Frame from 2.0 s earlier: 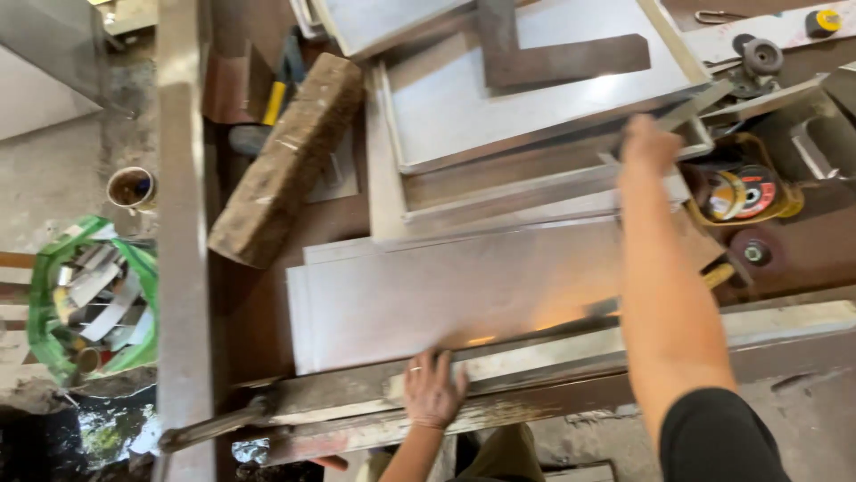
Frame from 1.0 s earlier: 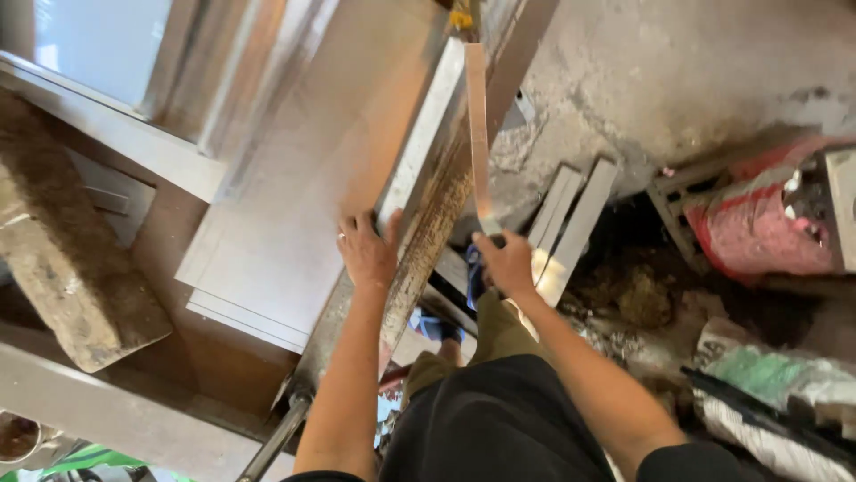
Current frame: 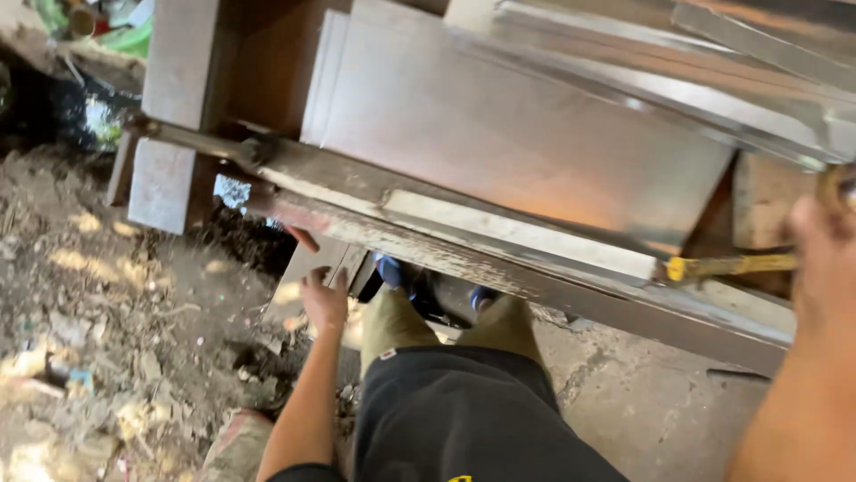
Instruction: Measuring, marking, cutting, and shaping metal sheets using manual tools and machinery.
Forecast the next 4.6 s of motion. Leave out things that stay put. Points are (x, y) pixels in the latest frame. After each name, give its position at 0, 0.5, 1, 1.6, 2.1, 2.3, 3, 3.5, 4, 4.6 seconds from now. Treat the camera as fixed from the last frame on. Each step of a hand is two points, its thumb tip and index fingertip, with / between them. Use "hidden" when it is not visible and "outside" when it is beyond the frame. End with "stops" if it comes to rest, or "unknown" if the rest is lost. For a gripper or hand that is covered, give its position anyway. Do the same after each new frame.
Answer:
steel clamp screw with crank handle: (136, 127) (136, 127) (136, 127) (222, 196) (220, 182) (259, 139) (260, 141) (213, 195) (217, 199) (222, 205)
red bending brake lever: (302, 237) (299, 244) (297, 251) (310, 272) stops
left hand: (347, 267)/(329, 264) (334, 235)/(330, 234) (314, 272)/(298, 280) (224, 228)/(201, 254) (301, 183)/(307, 229) (268, 41)/(307, 39) (254, 29)/(249, 29) (218, 272)/(229, 293) (277, 52)/(261, 49) (282, 298)/(260, 268)
right hand: (804, 223)/(787, 226) (581, 347)/(573, 345) (562, 313)/(561, 311) (540, 255)/(555, 242) (533, 211)/(559, 213) (546, 212)/(566, 220) (552, 211)/(568, 218) (554, 209)/(570, 219) (564, 207)/(576, 217) (561, 208)/(576, 216)

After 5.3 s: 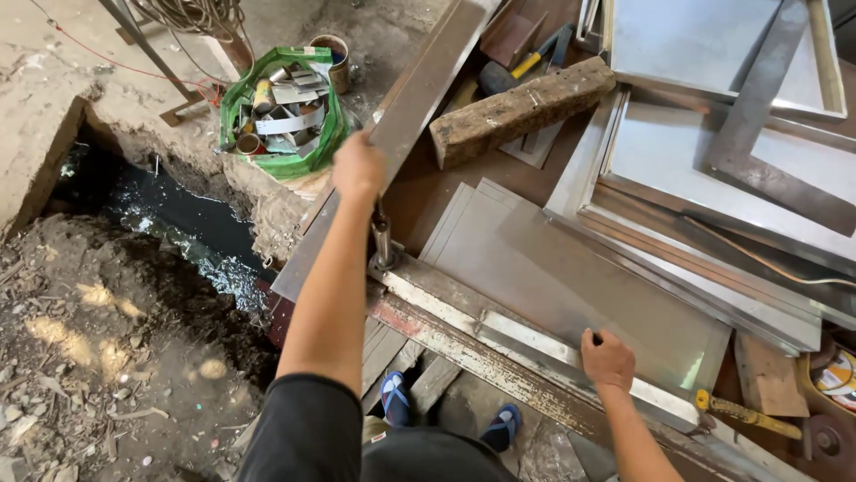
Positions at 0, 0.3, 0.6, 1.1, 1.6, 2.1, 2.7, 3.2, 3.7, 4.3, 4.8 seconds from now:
steel clamp screw with crank handle: (379, 214) (359, 223) (369, 222) stops
left hand: (372, 148)/(366, 139) (291, 213)/(275, 222) (366, 302)/(354, 309) (416, 308)/(379, 323) (416, 309)/(392, 305) stops

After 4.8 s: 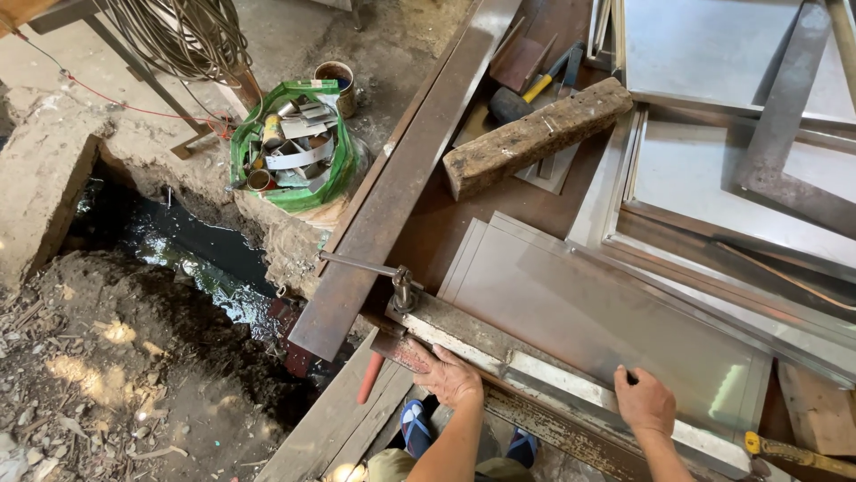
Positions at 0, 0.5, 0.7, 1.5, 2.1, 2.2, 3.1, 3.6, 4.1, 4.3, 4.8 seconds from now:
right hand: (620, 367)/(627, 380) (619, 368)/(628, 380) (620, 369)/(627, 383) (622, 369)/(629, 382) (621, 365)/(629, 378) (621, 364)/(628, 377) (624, 365)/(632, 376) (567, 315)/(538, 294) (517, 330)/(520, 288) (509, 282)/(502, 239) (470, 235)/(490, 165)

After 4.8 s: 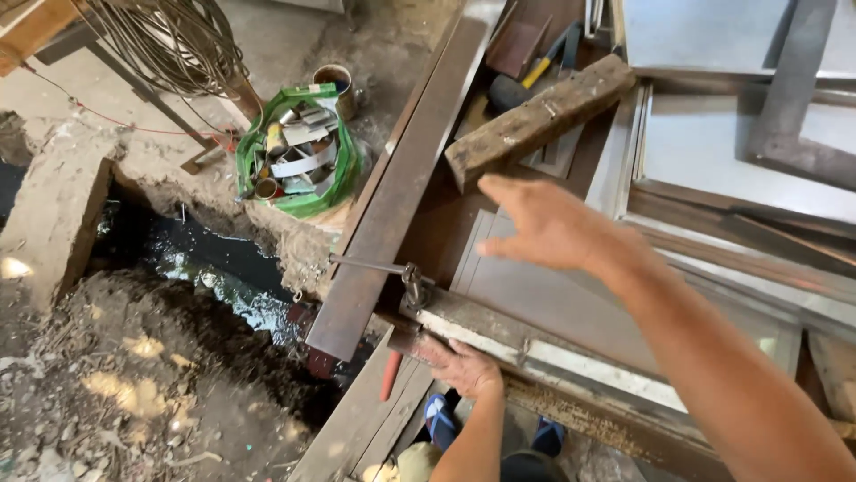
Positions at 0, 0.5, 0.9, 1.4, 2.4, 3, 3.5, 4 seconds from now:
right hand: (479, 229)/(496, 154) (479, 190)/(465, 133) (503, 200)/(519, 163) (578, 336)/(611, 319) (588, 346)/(605, 340) (588, 346)/(606, 342) (588, 348)/(604, 340) (562, 320)/(555, 272)

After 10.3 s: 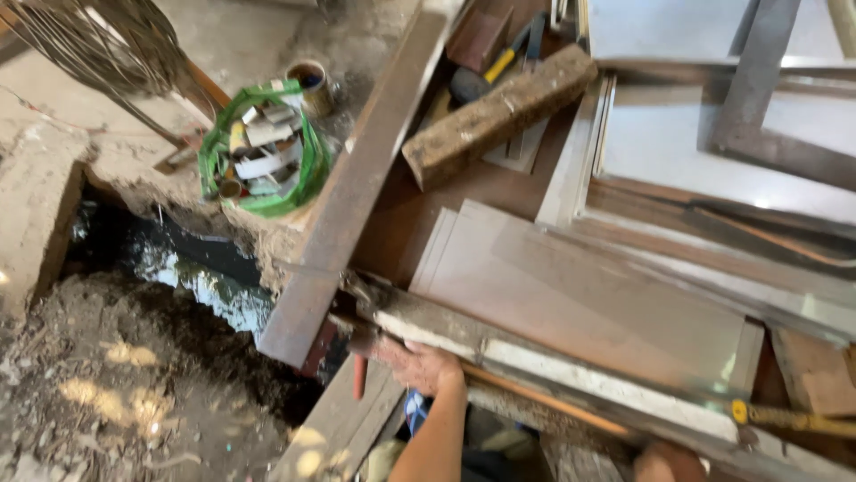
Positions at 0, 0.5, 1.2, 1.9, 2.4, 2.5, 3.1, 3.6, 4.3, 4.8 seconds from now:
steel clamp screw with crank handle: (334, 276) (334, 276) (334, 276) (334, 276) (334, 276) (334, 276) (334, 276) (334, 276) (255, 300) (281, 270)
long flat shiny metal strip: (535, 394) (517, 374) (513, 372) (524, 375) (521, 371) (516, 368) (511, 373) (521, 366) (522, 410) (522, 410)
left hand: (409, 336)/(382, 337) (408, 314)/(380, 314) (399, 320)/(373, 318) (405, 311)/(375, 312) (411, 310)/(379, 312) (411, 310)/(378, 312) (399, 317)/(369, 318) (389, 330)/(354, 324) (274, 248)/(274, 242) (302, 213)/(302, 214)
right hand: (660, 370)/(655, 381) (669, 440)/(663, 441) (671, 444)/(667, 449) (675, 451)/(679, 443) (682, 448)/(681, 445) (676, 442)/(673, 442) (666, 436)/(668, 436) (649, 434)/(649, 444) (500, 328)/(516, 327) (498, 328)/(510, 333)

